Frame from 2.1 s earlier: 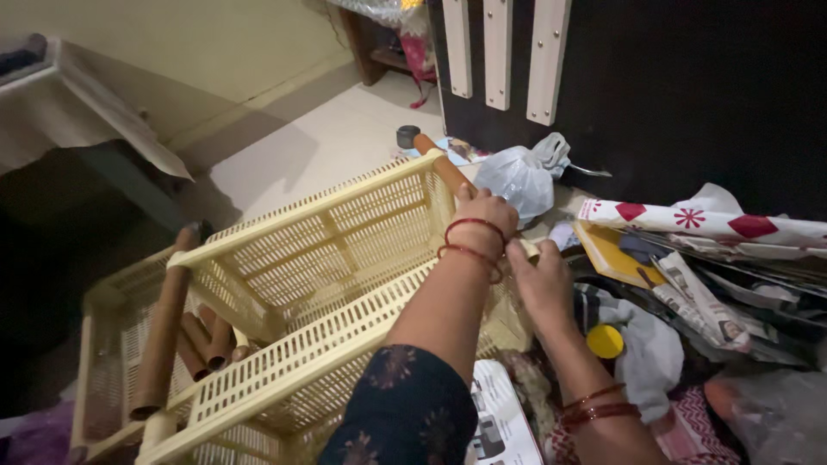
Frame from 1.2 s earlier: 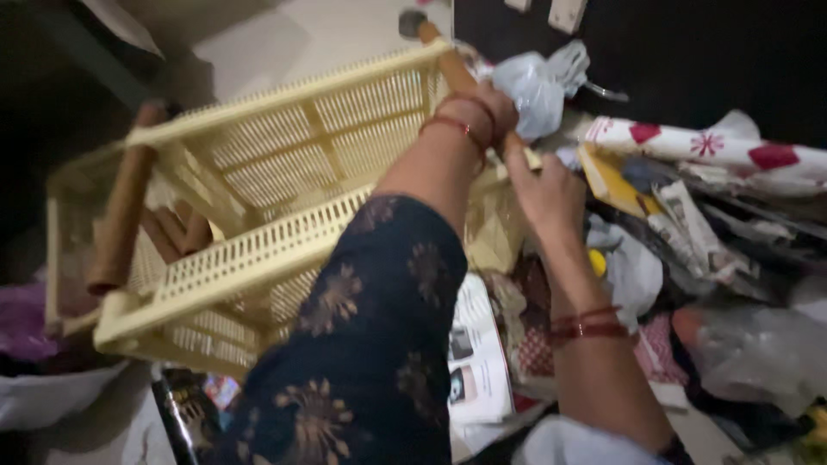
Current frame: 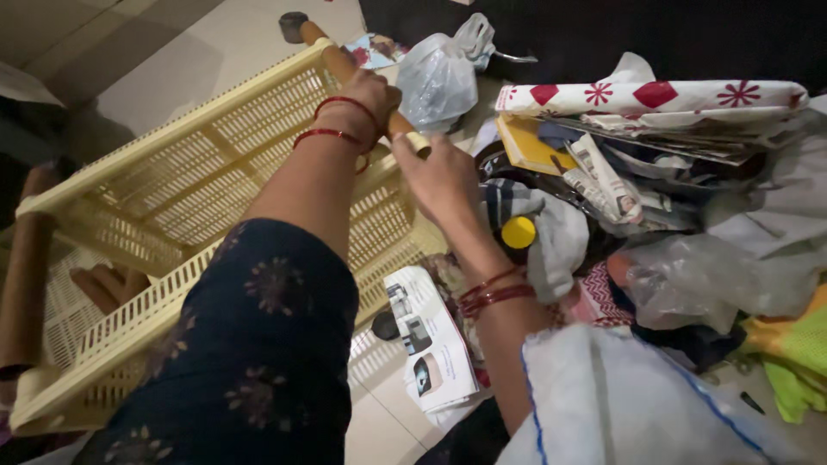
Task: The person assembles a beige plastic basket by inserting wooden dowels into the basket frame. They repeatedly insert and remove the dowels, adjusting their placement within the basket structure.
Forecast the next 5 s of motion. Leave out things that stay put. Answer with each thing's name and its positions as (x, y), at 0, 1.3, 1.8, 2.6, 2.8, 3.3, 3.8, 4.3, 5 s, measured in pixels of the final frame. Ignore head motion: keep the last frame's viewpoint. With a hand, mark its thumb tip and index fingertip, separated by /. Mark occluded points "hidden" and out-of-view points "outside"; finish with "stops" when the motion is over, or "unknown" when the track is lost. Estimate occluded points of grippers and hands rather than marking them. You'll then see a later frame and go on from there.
beige plastic basket tray: (362, 265) (362, 255) (319, 273) (316, 280) (293, 272) (298, 269) (279, 224) (238, 174) (154, 295)
beige plastic basket with legs and wheels: (207, 174) (203, 167) (180, 179) (208, 190) (209, 178) (197, 181) (117, 140) (60, 140) outside
brown dowel tube: (26, 294) (26, 294) (26, 294) (31, 286) (31, 289) (22, 299) outside (39, 336) outside
brown dowel tube: (368, 93) (351, 88) (360, 93) (363, 90) (358, 93) (347, 77) outside outside outside
left hand: (382, 122)/(387, 110) (370, 110)/(373, 100) (348, 154)/(343, 85) (327, 250)/(293, 185) (315, 255)/(295, 197) (296, 249)/(275, 191) (198, 225)/(172, 165) (184, 227)/(129, 167) (21, 232)/outside
right hand: (397, 137)/(429, 142) (396, 150)/(424, 153) (400, 146)/(433, 141) (421, 143)/(431, 136) (402, 205)/(418, 157) (424, 194)/(428, 171) (395, 114)/(391, 88) (266, 11)/outside (64, 143)/(29, 144)

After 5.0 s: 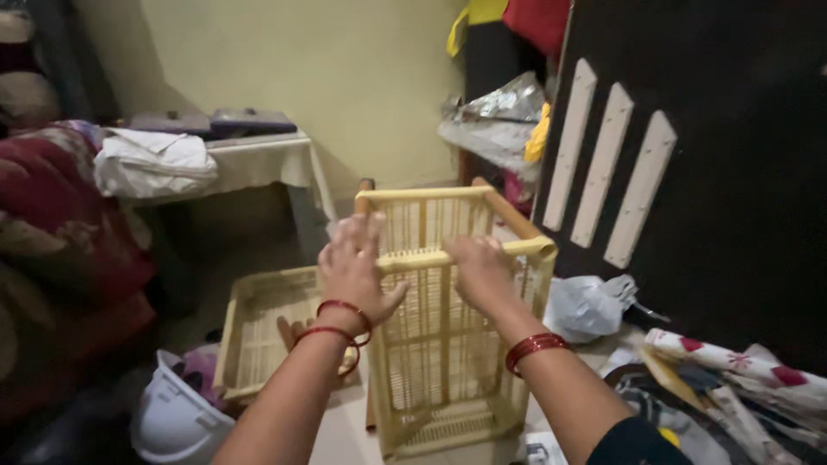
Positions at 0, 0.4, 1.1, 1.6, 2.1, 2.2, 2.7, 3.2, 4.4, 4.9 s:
beige plastic basket tray: (446, 349) (427, 339) (448, 345) (403, 344) (392, 349) (391, 349) (394, 348) (488, 384) (449, 356) (451, 349)
beige plastic basket with legs and wheels: (426, 232) (406, 223) (402, 231) (406, 238) (397, 239) (396, 238) (393, 239) (348, 254) (361, 237) (361, 237)
brown dowel tube: (363, 209) (330, 227) (344, 223) (352, 231) (347, 239) (347, 239) (347, 243) (317, 241) (404, 241) (404, 241)
brown dowel tube: (510, 216) (479, 204) (499, 210) (511, 221) (511, 226) (511, 226) (510, 225) (474, 233) (509, 222) (509, 222)
left hand: (403, 286)/(375, 218) (430, 293)/(403, 254) (512, 258)/(522, 217) (525, 257)/(530, 251) (521, 253)/(525, 244) (521, 252)/(527, 242) (513, 252)/(514, 241) (482, 244)/(477, 234) (491, 341)/(495, 270) (469, 303)/(477, 269)
right hand: (462, 261)/(447, 255) (471, 218)/(477, 219) (511, 245)/(531, 242) (522, 264)/(537, 260) (525, 272)/(546, 265) (524, 272)/(546, 266) (526, 271)/(541, 272) (563, 319)/(575, 304) (536, 272)/(546, 266) (558, 388)/(555, 385)

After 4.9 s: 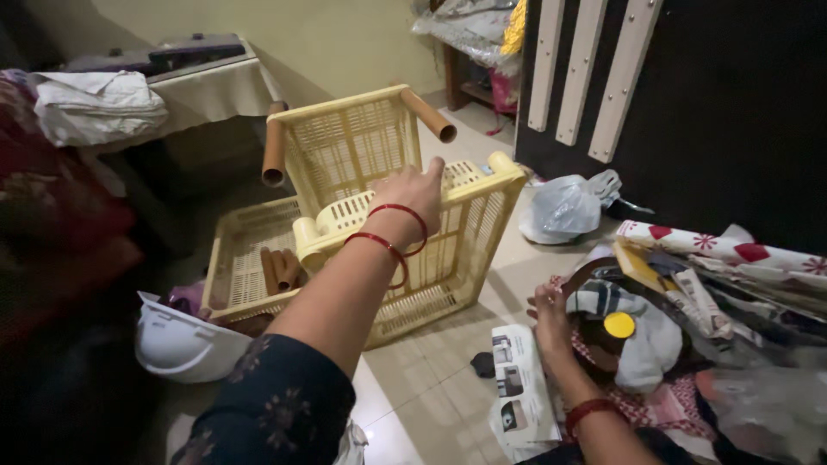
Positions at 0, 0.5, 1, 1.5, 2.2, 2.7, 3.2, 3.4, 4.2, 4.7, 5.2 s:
beige plastic basket tray: (413, 252) (471, 296) (505, 303) (504, 214) (480, 245) (513, 235) (394, 176) (334, 145) (250, 256) (246, 264) (246, 264)
beige plastic basket with legs and wheels: (351, 152) (351, 152) (351, 152) (351, 152) (351, 152) (351, 152) (351, 152) (351, 152) (351, 152) (351, 152) (362, 216)
left hand: (427, 205)/(435, 169) (513, 291)/(520, 250) (454, 301)/(425, 262) (411, 291)/(407, 293) (398, 280)/(401, 281) (377, 270)/(388, 265) (310, 258)/(326, 249) (260, 258)/(273, 252) (296, 260)/(270, 254) (336, 268)/(318, 257) (349, 270)/(341, 261)
right hand: (540, 283)/(540, 281) (578, 281)/(543, 271) (634, 284)/(602, 266) (611, 231)/(575, 224) (540, 246)/(541, 250) (576, 229)/(589, 236) unknown

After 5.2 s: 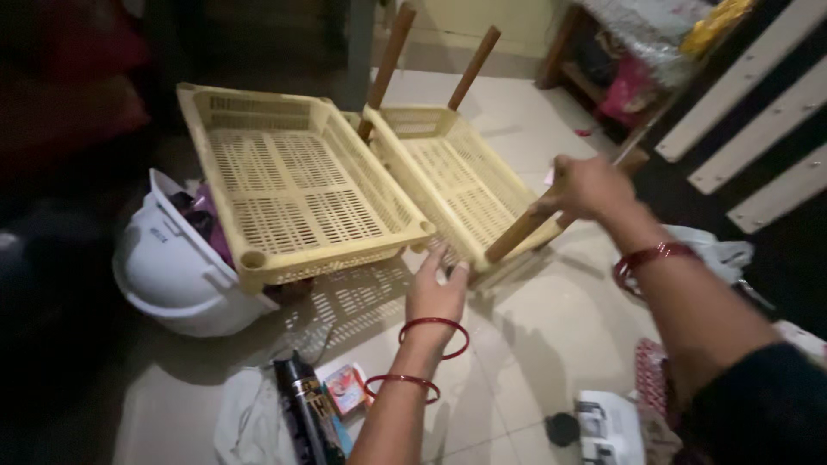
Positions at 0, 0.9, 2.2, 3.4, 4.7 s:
beige plastic basket with legs and wheels: (459, 187) (552, 202) (651, 215) outside (719, 262)
brown dowel tube: (392, 56) outside (662, 140) (740, 239) (773, 233)
brown dowel tube: (474, 67) (712, 20) outside outside outside
left hand: (464, 266)/(445, 244) (498, 320)/(483, 301) (563, 250)/(524, 212) (589, 203)/(634, 106) (619, 212)/(629, 138)
right hand: (538, 215)/(562, 185) (533, 346)/(562, 336) (564, 346)/(560, 349) (726, 283)/(744, 239) (724, 231)/(731, 216)

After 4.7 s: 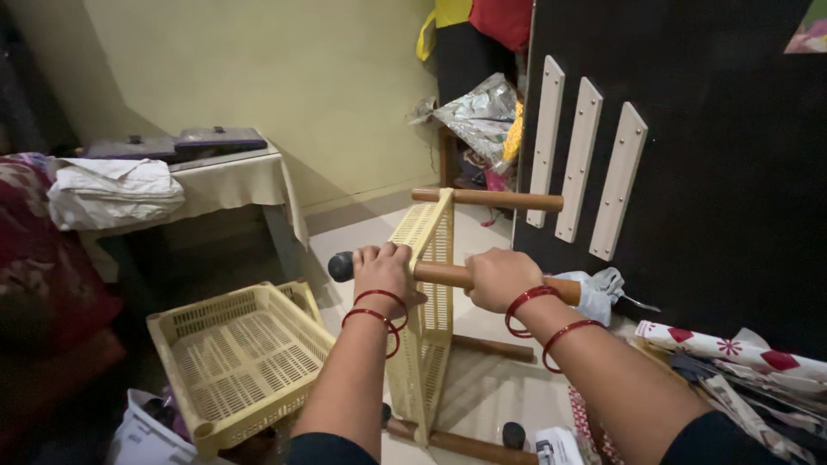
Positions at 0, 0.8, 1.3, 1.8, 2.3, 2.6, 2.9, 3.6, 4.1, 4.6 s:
beige plastic basket with legs and wheels: (426, 323) (415, 314) (420, 314) (416, 315) (420, 311) (400, 309) (419, 305) (414, 299) (420, 298) (419, 260)
brown dowel tube: (498, 280) (496, 280) (505, 286) (500, 285) (484, 281) (534, 354) (490, 336) (475, 344) (489, 356) (344, 368)
brown dowel tube: (508, 200) (493, 196) (506, 202) (495, 198) (502, 201) (468, 188) (498, 197) (479, 190) (495, 199) (495, 207)
left hand: (420, 300)/(406, 256) (413, 298)/(401, 255) (420, 301)/(406, 258) (420, 301)/(404, 256) (416, 301)/(402, 255) (398, 299)/(377, 254) (419, 295)/(403, 248) (411, 296)/(393, 249) (414, 302)/(400, 252) (407, 269)/(408, 253)
right hand: (472, 290)/(476, 278) (441, 280)/(443, 269) (443, 298)/(452, 287) (446, 279)/(445, 268) (436, 311)/(448, 303) (463, 338)/(479, 341) (451, 305)/(458, 304) (451, 333)/(462, 307) (464, 343)/(473, 320) (400, 395)/(400, 380)

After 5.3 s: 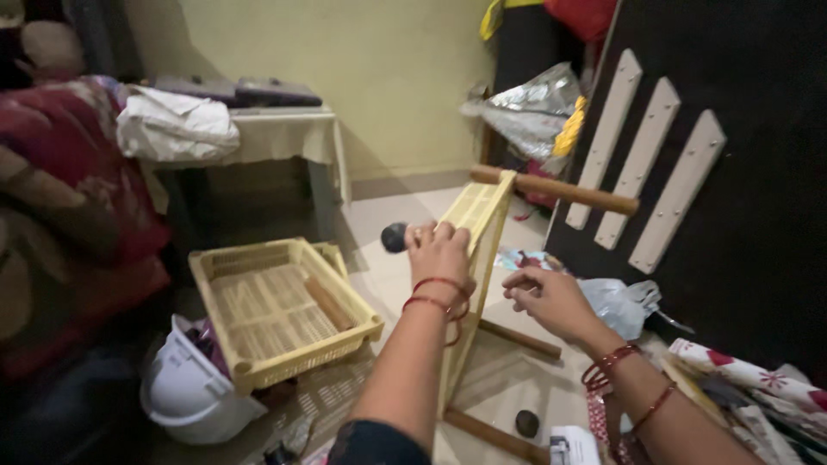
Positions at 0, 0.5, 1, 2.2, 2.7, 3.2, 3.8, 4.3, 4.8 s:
beige plastic basket with legs and wheels: (472, 278) (472, 272) (452, 281) (485, 324) (487, 322) (484, 314) (480, 308) (472, 306) (466, 313)
brown dowel tube: (575, 194) (589, 193) (573, 221) (578, 389) (568, 388) (580, 381) (577, 389) (568, 382) (579, 432)
left hand: (465, 270)/(464, 238) (456, 311)/(447, 274) (466, 306)/(434, 232) (499, 405)/(478, 321) (493, 400)/(475, 322) (493, 393)/(477, 318) (491, 395)/(481, 320) (495, 392)/(476, 316) (485, 389)/(463, 315)
right hand: (513, 295)/(507, 287) (554, 216)/(561, 166) (555, 221)/(556, 212) (526, 382)/(527, 381) (515, 397)/(523, 386) (522, 369)/(524, 370) (513, 404)/(519, 396) (499, 380)/(506, 375) (533, 395)/(536, 389)

